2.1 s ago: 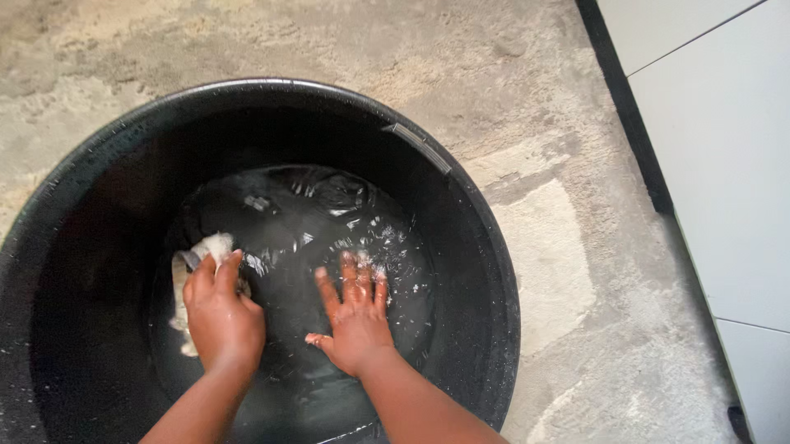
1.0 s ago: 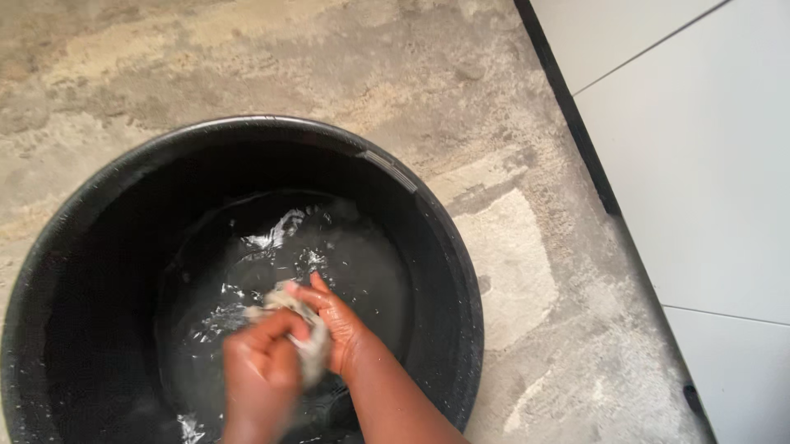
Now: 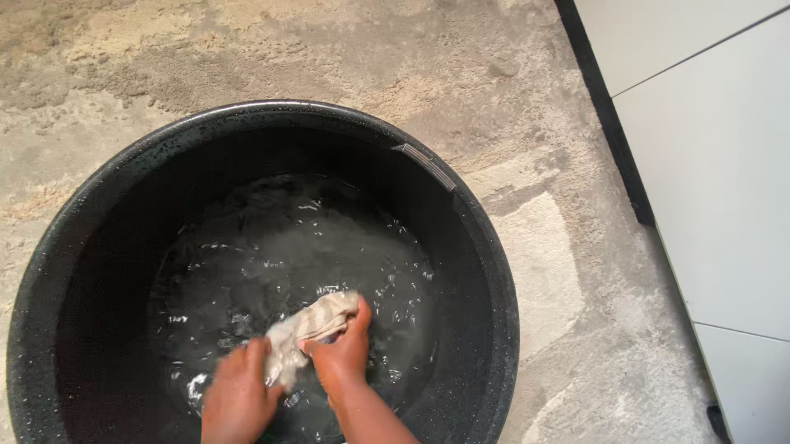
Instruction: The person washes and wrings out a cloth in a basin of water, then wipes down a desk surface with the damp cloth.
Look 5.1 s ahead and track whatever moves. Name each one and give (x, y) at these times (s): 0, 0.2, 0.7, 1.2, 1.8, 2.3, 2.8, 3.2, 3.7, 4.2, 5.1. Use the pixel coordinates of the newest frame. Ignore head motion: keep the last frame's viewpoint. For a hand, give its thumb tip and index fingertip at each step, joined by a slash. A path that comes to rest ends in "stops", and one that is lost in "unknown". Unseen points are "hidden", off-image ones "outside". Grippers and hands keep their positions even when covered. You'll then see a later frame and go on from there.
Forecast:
beige cloth with dark stripes: (306, 331) (313, 348) (265, 322) (252, 329) (251, 290) (263, 330) (253, 329) (261, 349) (217, 351) (200, 398) outside
left hand: (283, 379)/(264, 343) (273, 380)/(274, 367) (192, 332)/(198, 320) (260, 378)/(269, 334) (224, 301)/(243, 296) (231, 351)/(257, 337) (213, 317)/(210, 305) (227, 323)/(212, 354) (215, 345)/(242, 361) (196, 397)/(224, 389) outside
right hand: (299, 343)/(354, 297) (348, 341)/(370, 314) (343, 312)/(343, 315) (290, 374)/(300, 361) (225, 327)/(214, 322) (287, 283)/(257, 304) (272, 316)/(253, 308) (278, 336)/(270, 323) (199, 388)/(231, 335) (218, 357)/(260, 306) unknown

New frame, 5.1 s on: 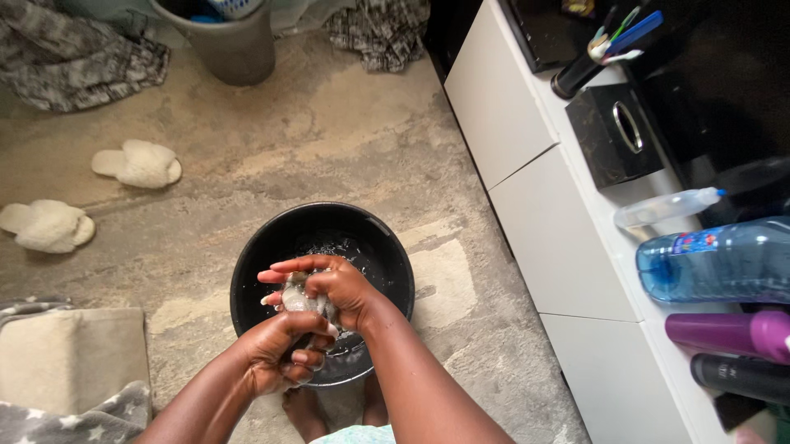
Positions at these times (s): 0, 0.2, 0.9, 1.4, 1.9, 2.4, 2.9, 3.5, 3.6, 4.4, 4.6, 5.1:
beige cloth with dark stripes: (306, 305) (290, 321) (266, 331) (235, 362) (201, 373) (201, 371) (248, 373) outside outside (112, 422) (110, 423) outside
left hand: (325, 326)/(320, 330) (319, 339)/(314, 341) (275, 344)/(288, 359) (273, 393)/(253, 396) (263, 381)/(247, 386) (244, 375)/(219, 383) (281, 403)/(276, 408) outside outside (171, 412)/(156, 422) (152, 425)/(127, 420) outside/(37, 429)
right hand: (314, 295)/(273, 269) (300, 306)/(261, 282) (258, 316)/(219, 229) (226, 339)/(182, 335) (196, 323)/(181, 345) (203, 330)/(181, 344) (252, 348)/(226, 283) outside outside (48, 352)/(65, 411) (64, 342)/(67, 397) (3, 354)/(13, 415)

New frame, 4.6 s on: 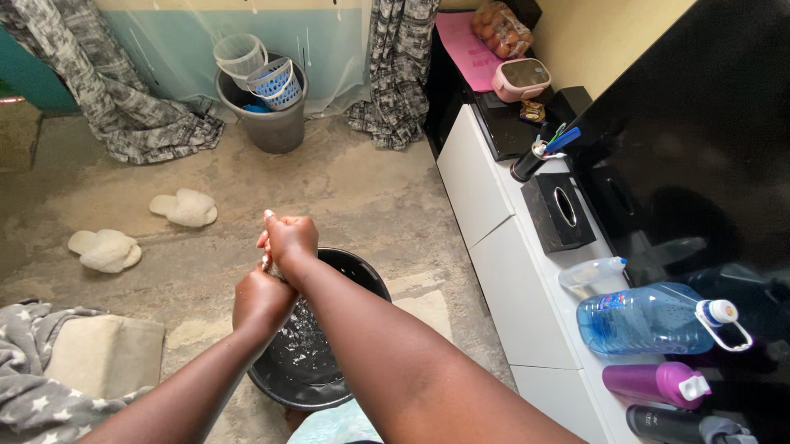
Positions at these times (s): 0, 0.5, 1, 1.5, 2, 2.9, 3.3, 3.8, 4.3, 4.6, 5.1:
beige cloth with dark stripes: (275, 269) (263, 269) (259, 236) (300, 243) (232, 288) (305, 261) (332, 246) (338, 213) (330, 214) (300, 227) (325, 243)
left hand: (296, 278)/(277, 277) (293, 288)/(248, 253) (295, 248)/(270, 240) (301, 262)/(313, 261) (284, 305)/(266, 318) (328, 268)/(317, 273) (350, 261)/(327, 245) (348, 230)/(350, 236) (343, 228)/(341, 245) (344, 254)/(319, 263) (353, 248)/(348, 258)
right hand: (266, 212)/(263, 242) (249, 202)/(248, 235) (257, 181)/(262, 195) (287, 213)/(211, 159) (124, 211)/(194, 265) (297, 205)/(297, 244) (343, 190)/(334, 206) (354, 193)/(332, 190) (307, 153)/(264, 154) (252, 165)/(283, 209) (302, 200)/(314, 234)

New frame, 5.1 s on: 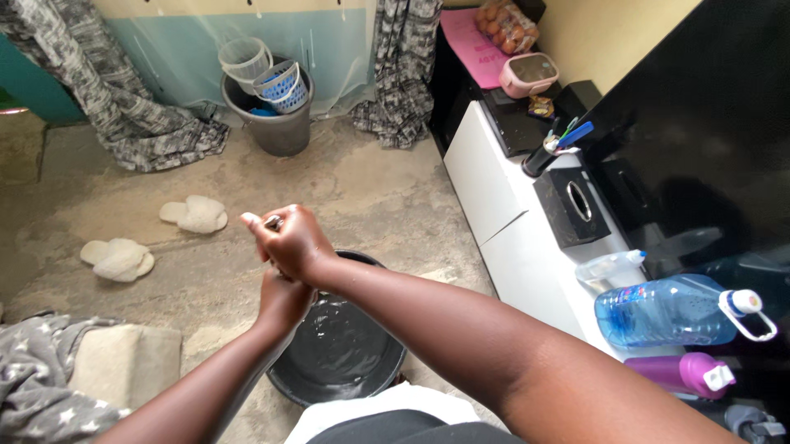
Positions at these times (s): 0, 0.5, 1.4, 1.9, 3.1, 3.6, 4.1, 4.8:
beige cloth with dark stripes: (281, 265) (299, 255) (279, 242) (292, 242) (294, 299) (303, 282) (262, 284) (248, 326)
left hand: (317, 264)/(313, 275) (327, 258)/(313, 272) (302, 253)/(297, 255) (297, 252)/(319, 244) (321, 300)/(317, 311) (322, 300)/(291, 291) (244, 279)/(246, 282) (198, 301)/(219, 305)
right hand: (241, 220)/(264, 258) (282, 196)/(290, 231) (283, 215)/(280, 212) (271, 213)/(226, 157) (258, 246)/(289, 280) (286, 229)/(294, 246) (253, 259)/(267, 268) (269, 322)/(253, 299)

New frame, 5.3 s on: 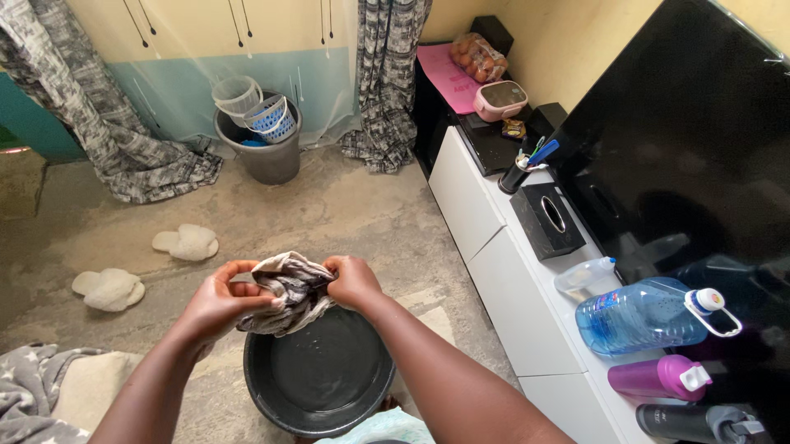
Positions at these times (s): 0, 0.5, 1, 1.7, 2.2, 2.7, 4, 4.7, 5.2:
beige cloth with dark stripes: (289, 294) (273, 312) (280, 288) (284, 251) (317, 304) (318, 280) (305, 231) (300, 243) (300, 298)
left hand: (275, 295)/(261, 270) (254, 309)/(249, 263) (267, 262)/(276, 262) (208, 239)/(206, 230) (258, 251)/(250, 241) (231, 226)/(252, 247) (312, 230)/(308, 226) (304, 244)/(296, 241) (287, 256)/(283, 213)
right hand: (333, 286)/(320, 272) (279, 298)/(265, 277) (325, 271)/(299, 251) (351, 224)/(346, 221) (366, 230)/(365, 225) (372, 219)/(367, 231) (319, 227)/(303, 241) (310, 233)/(292, 246) (304, 255)/(296, 254)

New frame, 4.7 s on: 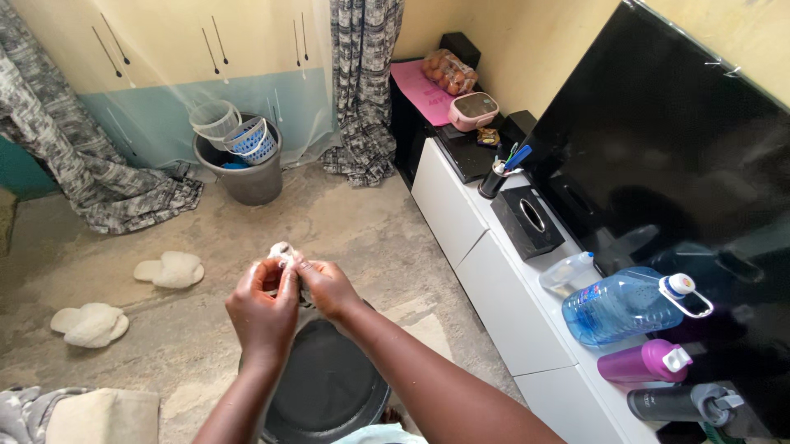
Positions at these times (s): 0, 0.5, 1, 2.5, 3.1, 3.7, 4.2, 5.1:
beige cloth with dark stripes: (286, 265) (290, 321) (283, 297) (299, 312) (263, 313) (266, 270) (261, 244) (281, 273)
left hand: (290, 266)/(282, 263) (274, 279)/(267, 236) (266, 323)/(269, 298) (253, 296)/(256, 298) (241, 297)/(236, 289) (257, 246)/(255, 233) (286, 274)/(218, 216) (289, 265)/(266, 238)
right hand: (296, 254)/(279, 269) (291, 276)/(283, 277) (317, 282)/(295, 275) (293, 312)/(294, 292) (292, 280)/(285, 279) (262, 231)/(251, 224) (267, 198)/(264, 200) (271, 220)/(242, 217)

